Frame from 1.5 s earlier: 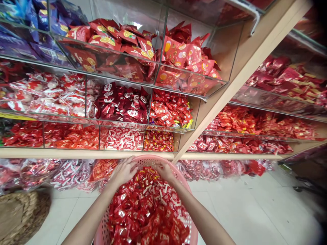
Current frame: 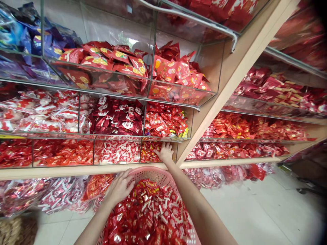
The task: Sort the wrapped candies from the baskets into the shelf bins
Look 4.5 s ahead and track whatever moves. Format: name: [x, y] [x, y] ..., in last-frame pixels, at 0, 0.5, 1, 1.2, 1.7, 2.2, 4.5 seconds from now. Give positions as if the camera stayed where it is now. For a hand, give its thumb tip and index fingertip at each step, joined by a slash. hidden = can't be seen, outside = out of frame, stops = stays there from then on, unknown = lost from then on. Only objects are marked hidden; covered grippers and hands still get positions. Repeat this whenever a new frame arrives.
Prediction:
pink plastic basket of candies: [148, 214] [147, 213] [149, 211] [149, 211] [149, 209] [150, 211] [146, 222]
right hand: [157, 149]/[164, 143] [158, 151]/[160, 148] [159, 152]/[161, 145] [161, 154]/[166, 147] [156, 156]/[162, 148] [155, 156]/[157, 147] unknown

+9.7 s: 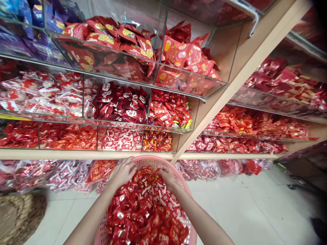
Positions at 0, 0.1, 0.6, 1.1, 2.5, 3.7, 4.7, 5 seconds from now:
pink plastic basket of candies: [145, 206] [145, 206] [145, 206] [145, 206] [148, 198] [148, 191] [147, 202] [146, 204]
handful of red and gold candies: hidden hidden hidden hidden hidden [156, 142] [158, 151] [144, 177]

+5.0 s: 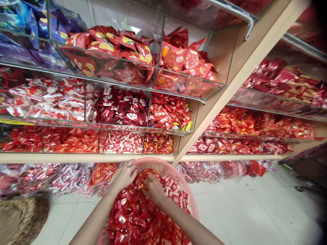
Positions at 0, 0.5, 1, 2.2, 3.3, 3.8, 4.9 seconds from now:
pink plastic basket of candies: [147, 208] [147, 204] [150, 201] [150, 202] [148, 206] stops
right hand: [144, 189]/[144, 186] [145, 174]/[147, 169] [158, 149]/[167, 145] [158, 147]/[162, 143] [143, 183]/[147, 182] [141, 180]/[145, 184] [151, 163]/[153, 162]

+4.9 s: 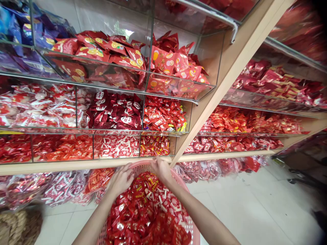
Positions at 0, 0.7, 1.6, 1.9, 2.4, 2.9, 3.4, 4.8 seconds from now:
pink plastic basket of candies: [147, 209] [148, 205] [149, 206] [149, 206] [149, 204] [150, 203] [148, 203] [148, 211]
handful of red and gold candies: hidden hidden hidden [163, 143] [160, 148] [162, 149] [154, 174] hidden
right hand: [149, 166]/[151, 165] [153, 155]/[159, 142] [161, 149]/[158, 144] [160, 145]/[158, 141] [158, 143]/[160, 141] [160, 144]/[161, 142] [151, 175]/[150, 171] [149, 173]/[151, 169]

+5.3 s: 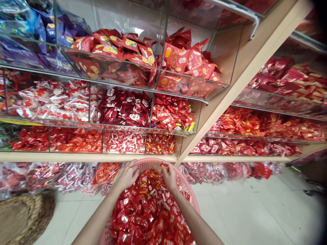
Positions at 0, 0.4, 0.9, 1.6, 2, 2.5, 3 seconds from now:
pink plastic basket of candies: [150, 208] [149, 211] [149, 211] [150, 208] [152, 204] [152, 200] [151, 199]
right hand: [161, 167]/[162, 163] [154, 184]/[153, 186] [164, 171]/[164, 175] [151, 181]/[148, 178] [162, 147]/[160, 143] [158, 148]/[157, 138] [159, 146]/[158, 142]

